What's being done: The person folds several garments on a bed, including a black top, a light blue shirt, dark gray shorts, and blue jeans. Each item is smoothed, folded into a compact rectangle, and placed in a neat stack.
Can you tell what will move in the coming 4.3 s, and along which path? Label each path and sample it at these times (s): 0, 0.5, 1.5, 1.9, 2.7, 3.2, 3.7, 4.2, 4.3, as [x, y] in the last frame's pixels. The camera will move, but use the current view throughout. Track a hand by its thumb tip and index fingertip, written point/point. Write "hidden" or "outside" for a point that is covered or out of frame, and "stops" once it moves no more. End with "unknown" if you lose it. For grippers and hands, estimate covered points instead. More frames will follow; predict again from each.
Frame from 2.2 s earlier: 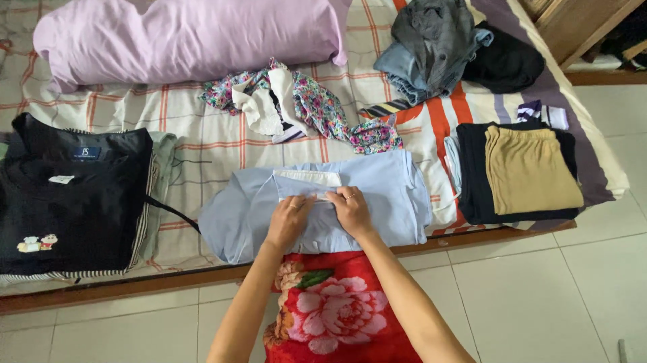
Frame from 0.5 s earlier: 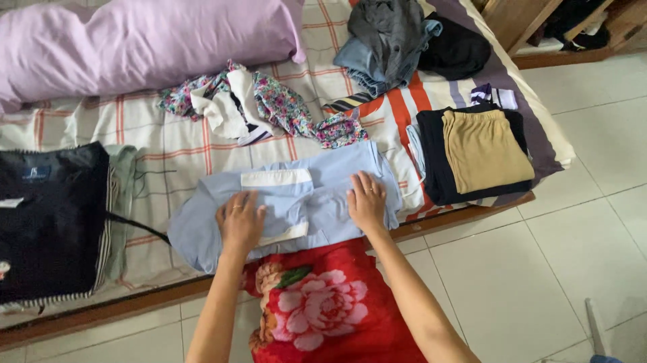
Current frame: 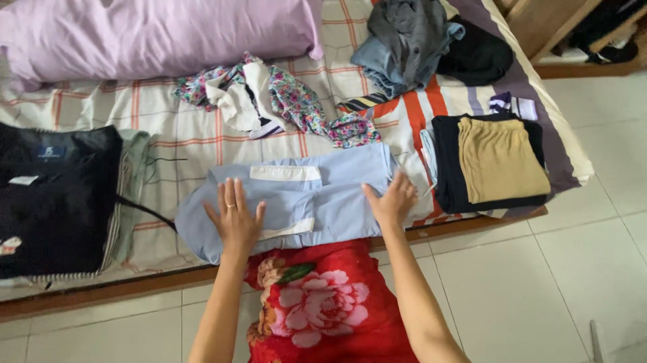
light blue button-up shirt: [293, 202] [298, 201] [297, 214] [254, 220] [253, 218] [277, 221] [326, 259] stops
left hand: [264, 201]/[239, 182] [245, 232]/[214, 217] [187, 275]/[171, 275] [249, 215]/[243, 200] [222, 242]/[214, 230] [233, 224]/[255, 212] [279, 265]/[276, 246] [299, 211]/[284, 209] [293, 209]/[284, 211]
right hand: [365, 188]/[398, 172] [376, 199]/[401, 186] [379, 204]/[386, 185] [246, 254]/[245, 210] [287, 220]/[309, 204] [292, 242]/[289, 205] [347, 329]/[328, 309] [345, 200]/[350, 199] [343, 203]/[346, 197]

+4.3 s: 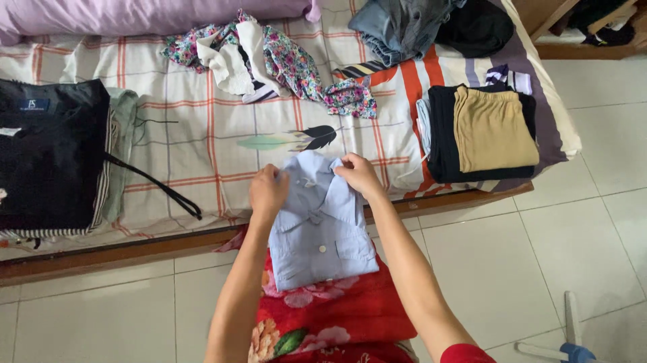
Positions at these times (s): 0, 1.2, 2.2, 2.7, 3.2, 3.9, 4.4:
left hand: [286, 175]/[277, 178] [269, 181]/[268, 183] [275, 170]/[276, 170] [268, 182]/[268, 173] [269, 178]/[272, 173] [279, 165]/[267, 157] [307, 196]/[303, 192]
right hand: [336, 171]/[339, 165] [349, 172]/[342, 166] [338, 150]/[332, 148] [342, 169]/[340, 156] [337, 161]/[345, 165] [335, 155]/[344, 141] [329, 184]/[328, 177]

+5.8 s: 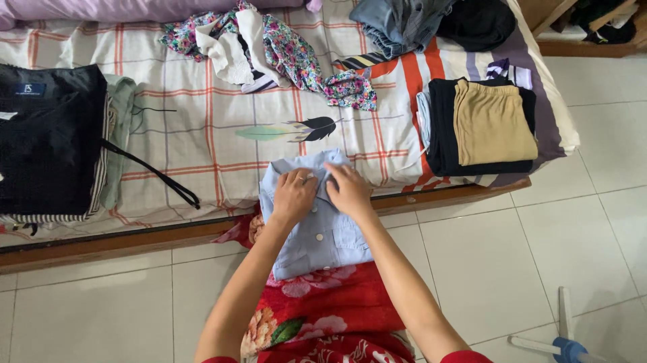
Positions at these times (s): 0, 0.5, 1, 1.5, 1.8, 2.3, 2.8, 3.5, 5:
light blue button-up shirt: [316, 217] [313, 216] [314, 217] [315, 217] [313, 217] [317, 216] [286, 225] [5, 148] [9, 135]
left hand: [315, 185]/[314, 182] [313, 177]/[318, 157] [308, 214]/[300, 189] [315, 208]/[300, 179] [274, 227]/[245, 217] [275, 222]/[272, 217] [242, 224]/[238, 201] [14, 157]/outside [326, 148]/[322, 130]
right hand: [328, 183]/[324, 166] [313, 201]/[317, 172] [317, 209]/[310, 185] [319, 202]/[311, 183] [349, 209]/[369, 189] [358, 204]/[360, 205] [324, 209]/[329, 196] [81, 140]/[103, 130] [349, 116]/[362, 103]

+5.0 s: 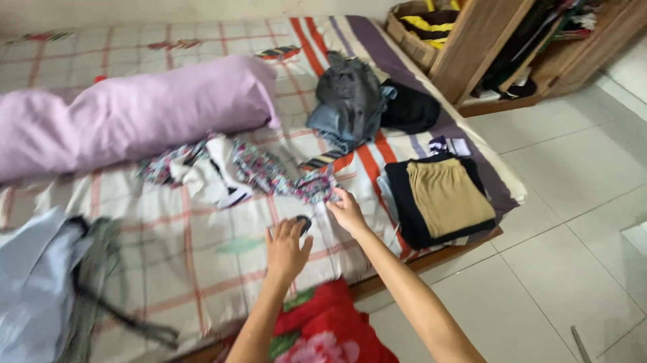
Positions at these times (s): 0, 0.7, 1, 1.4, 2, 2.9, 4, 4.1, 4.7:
dark gray plaid top: [351, 99] [326, 141] [298, 242] [302, 316] [302, 273] [300, 279] [282, 258] [282, 258] [293, 271]
left hand: [310, 239]/[303, 223] [296, 226]/[291, 214] [290, 267]/[287, 263] [272, 327]/[286, 312] outside [270, 359]/[255, 326] outside outside [242, 342]/[235, 319]
right hand: [325, 202]/[334, 189] [313, 218]/[320, 228] [344, 290]/[345, 298] [349, 337]/[340, 331] [361, 229]/[368, 214] [369, 295]/[349, 292] [379, 326]/[365, 323] [379, 318]/[371, 317] [380, 353]/[387, 337]

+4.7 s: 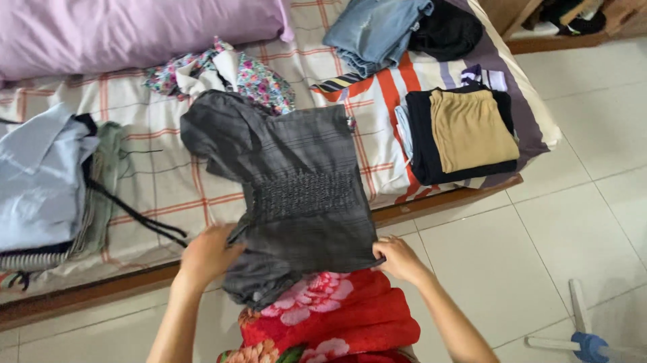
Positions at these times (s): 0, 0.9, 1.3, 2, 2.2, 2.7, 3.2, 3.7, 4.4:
dark gray plaid top: [298, 197] [310, 183] [301, 187] [296, 189] [296, 188] [295, 189] [299, 190] [276, 142] [276, 163]
left hand: [242, 245]/[238, 227] [338, 127]/[331, 105] [253, 296]/[250, 285] [242, 243]/[238, 227] [244, 231]/[242, 229] [238, 232]/[224, 227] [231, 294]/[221, 280] [156, 126]/[141, 111] [210, 176]/[198, 169]
right hand: [371, 272]/[379, 259] [370, 250]/[379, 237] [375, 259]/[373, 243] [352, 237]/[349, 220] [335, 219]/[332, 197] [338, 214]/[337, 191] [377, 245]/[379, 227] [356, 126]/[369, 106] [342, 168]/[349, 153]

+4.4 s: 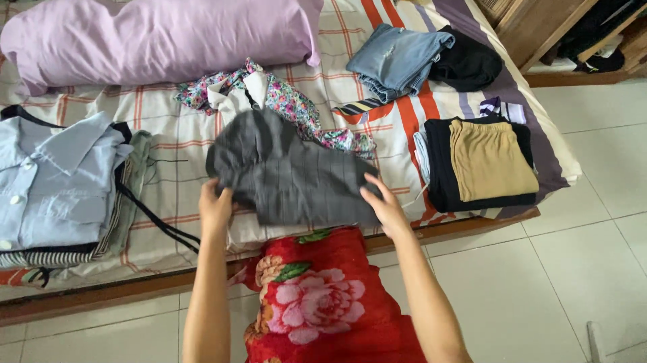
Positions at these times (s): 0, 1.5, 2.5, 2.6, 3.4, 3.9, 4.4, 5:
dark gray plaid top: [293, 179] [285, 274] [311, 229] [311, 228] [306, 205] [328, 185] [319, 198] [309, 260]
left hand: [228, 188]/[218, 180] [266, 250]/[283, 221] [287, 316]/[289, 285] [290, 330]/[300, 295] [266, 257]/[246, 253] [295, 204]/[276, 166] [289, 202]/[276, 205] [281, 288]/[269, 285]
right hand: [359, 188]/[366, 175] [309, 257]/[302, 229] [355, 275]/[331, 267] [359, 285]/[332, 280] [344, 185]/[362, 165] [327, 204]/[327, 204] [342, 210]/[351, 211] [341, 259]/[351, 252]

